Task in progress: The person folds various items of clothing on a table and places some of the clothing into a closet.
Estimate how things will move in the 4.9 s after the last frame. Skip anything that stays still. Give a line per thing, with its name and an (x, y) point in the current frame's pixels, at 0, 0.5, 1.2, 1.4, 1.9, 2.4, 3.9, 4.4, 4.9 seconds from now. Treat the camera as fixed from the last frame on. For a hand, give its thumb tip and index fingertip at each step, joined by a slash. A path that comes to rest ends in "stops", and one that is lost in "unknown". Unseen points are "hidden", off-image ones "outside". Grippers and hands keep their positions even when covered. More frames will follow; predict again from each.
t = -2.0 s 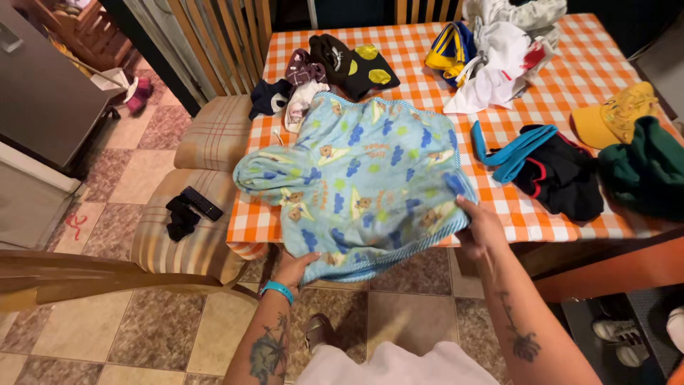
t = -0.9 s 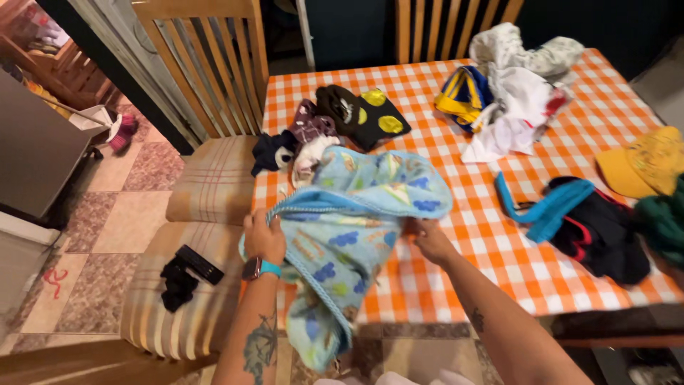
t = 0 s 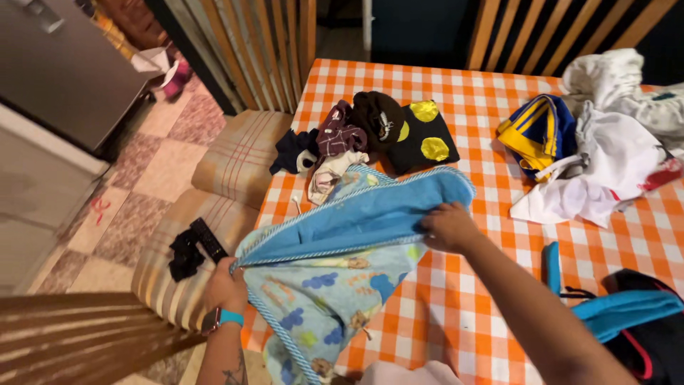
light blue patterned hooded baby blanket: (342, 257) (339, 263) (334, 269) (335, 267) (323, 249) (333, 186) (365, 259) (388, 254) (392, 253)
left hand: (235, 273)/(234, 264) (230, 278)/(224, 273) (225, 278)/(219, 275) (224, 281)/(219, 280) (168, 255)/(163, 258) outside (130, 162)/(146, 159) (162, 141)/(161, 158) (177, 128)/(179, 134)
right hand: (426, 242)/(422, 232) (446, 237)/(436, 217) (428, 189)/(432, 190) (428, 207)/(425, 206) (513, 148)/(509, 153) outside outside outside outside

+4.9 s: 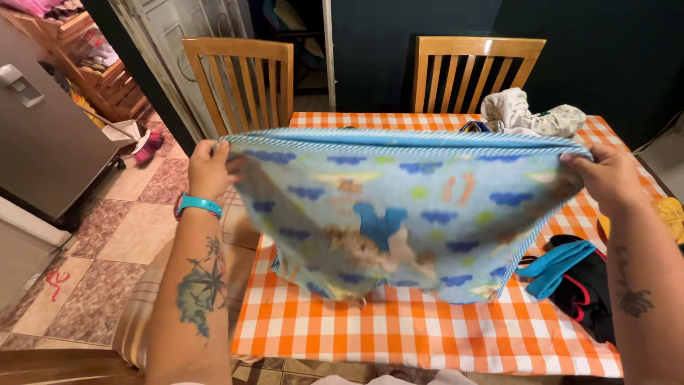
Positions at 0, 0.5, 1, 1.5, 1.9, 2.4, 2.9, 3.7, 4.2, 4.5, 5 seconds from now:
light blue patterned hooded baby blanket: (390, 214) (377, 171) (270, 174) (362, 253) (367, 264) (406, 282) (396, 304) (403, 291) (401, 285) (410, 287) (402, 284)
left hand: (222, 141)/(222, 146) (167, 101)/(164, 118) outside (412, 320)/(403, 312) (437, 364)/(430, 354) (330, 302)/(322, 296) (309, 363)/(303, 361) (305, 358)/(311, 359) (289, 281)/(295, 286) (313, 256)/(316, 268) (229, 284)/(224, 271)
right hand: (566, 155)/(571, 157) (608, 120)/(611, 113) (479, 100)/(489, 89) (493, 224)/(493, 222) (431, 325)/(421, 345) (514, 369)/(493, 363) outside (555, 375)/(554, 379) (515, 325)/(521, 323) (503, 312)/(502, 323) (519, 310)/(517, 310)

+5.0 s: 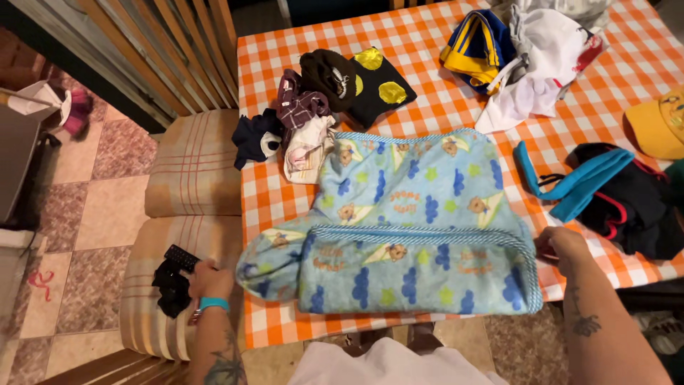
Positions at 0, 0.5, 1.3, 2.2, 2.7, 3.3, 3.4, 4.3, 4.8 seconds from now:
light blue patterned hooded baby blanket: (411, 230) (416, 228) (411, 225) (416, 221) (411, 249) (406, 247) (405, 246) (398, 254) (408, 260)
left hand: (220, 279)/(210, 263) (331, 219)/(314, 211) (321, 165)/(311, 165) (299, 157)/(313, 144) (305, 271)/(320, 279) (397, 242)/(395, 217) (394, 245)/(380, 213) (264, 280)/(254, 286) (257, 257)/(262, 252)
right hand: (545, 239)/(542, 239) (521, 215)/(532, 217) (490, 147)/(502, 147) (546, 151)/(544, 150) (551, 274)/(536, 257) (414, 240)/(419, 210) (429, 240)/(441, 207) (404, 242)/(404, 217) (356, 266)/(362, 266)

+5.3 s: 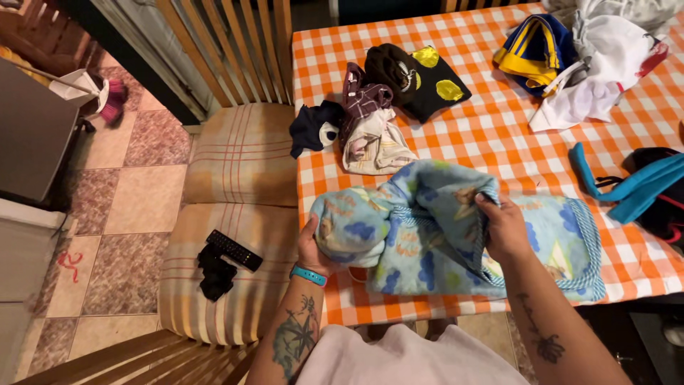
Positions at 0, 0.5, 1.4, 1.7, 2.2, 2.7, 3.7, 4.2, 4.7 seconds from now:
light blue patterned hooded baby blanket: (454, 233) (456, 232) (460, 243) (486, 239) (492, 243) (493, 242) (492, 240) (497, 238) (502, 234)
left hand: (314, 211)/(342, 206) (344, 227)/(335, 215) (336, 234)/(312, 227) (427, 268)/(420, 242) (378, 276)/(370, 256) (383, 260)/(399, 239) (341, 230)/(349, 225) (441, 266)/(460, 235) (416, 255)/(438, 217)
right hand: (476, 197)/(477, 193) (463, 185)/(469, 175) (447, 298)/(453, 285) (421, 247)/(445, 203) (497, 236)/(498, 233) (440, 289)/(445, 239) (456, 284)/(461, 262) (453, 292)/(447, 262) (456, 288)/(462, 287)

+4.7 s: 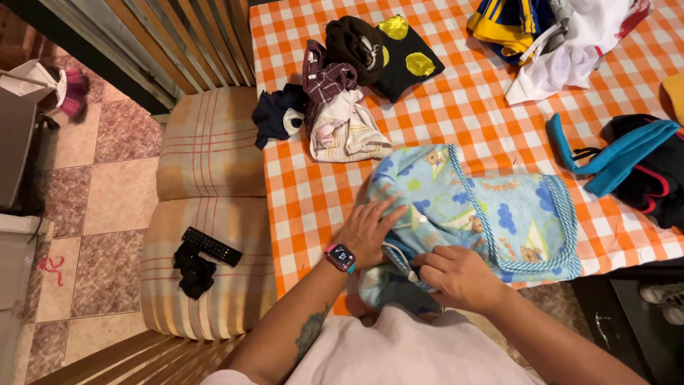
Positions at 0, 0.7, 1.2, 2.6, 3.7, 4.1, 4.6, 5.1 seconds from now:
light blue patterned hooded baby blanket: (470, 222) (469, 225) (469, 223) (457, 227) stops
left hand: (386, 246)/(405, 208) (409, 246)/(408, 246) (395, 255)/(388, 240) (344, 198)/(341, 205) (348, 250)/(346, 243) (406, 304)/(413, 266) (387, 273)/(389, 262) (376, 257)/(368, 224)
right hand: (423, 283)/(429, 281) (444, 293)/(446, 290) (437, 261)/(455, 220) (426, 247)/(411, 231) (416, 248)/(425, 234) (428, 224)/(432, 222) (429, 220)/(427, 216) (440, 233)/(446, 228)

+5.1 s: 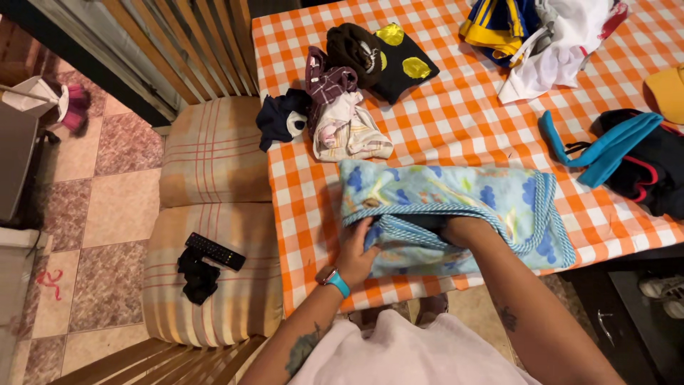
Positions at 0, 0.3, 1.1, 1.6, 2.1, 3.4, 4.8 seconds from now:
light blue patterned hooded baby blanket: (451, 217) (454, 215) (454, 210) (455, 204) (458, 205) (460, 220) (460, 221)
left hand: (378, 248)/(370, 217) (375, 232)/(373, 210) (359, 208)/(348, 201) (405, 224)/(410, 205) (411, 229)/(408, 206) (430, 213)/(429, 192) (476, 227)/(456, 194)
right hand: (439, 226)/(445, 222) (447, 199)/(454, 196) (442, 230)/(435, 204) (430, 221)/(417, 209) (465, 175)/(463, 185) (548, 174)/(565, 194) (544, 204)/(527, 196)

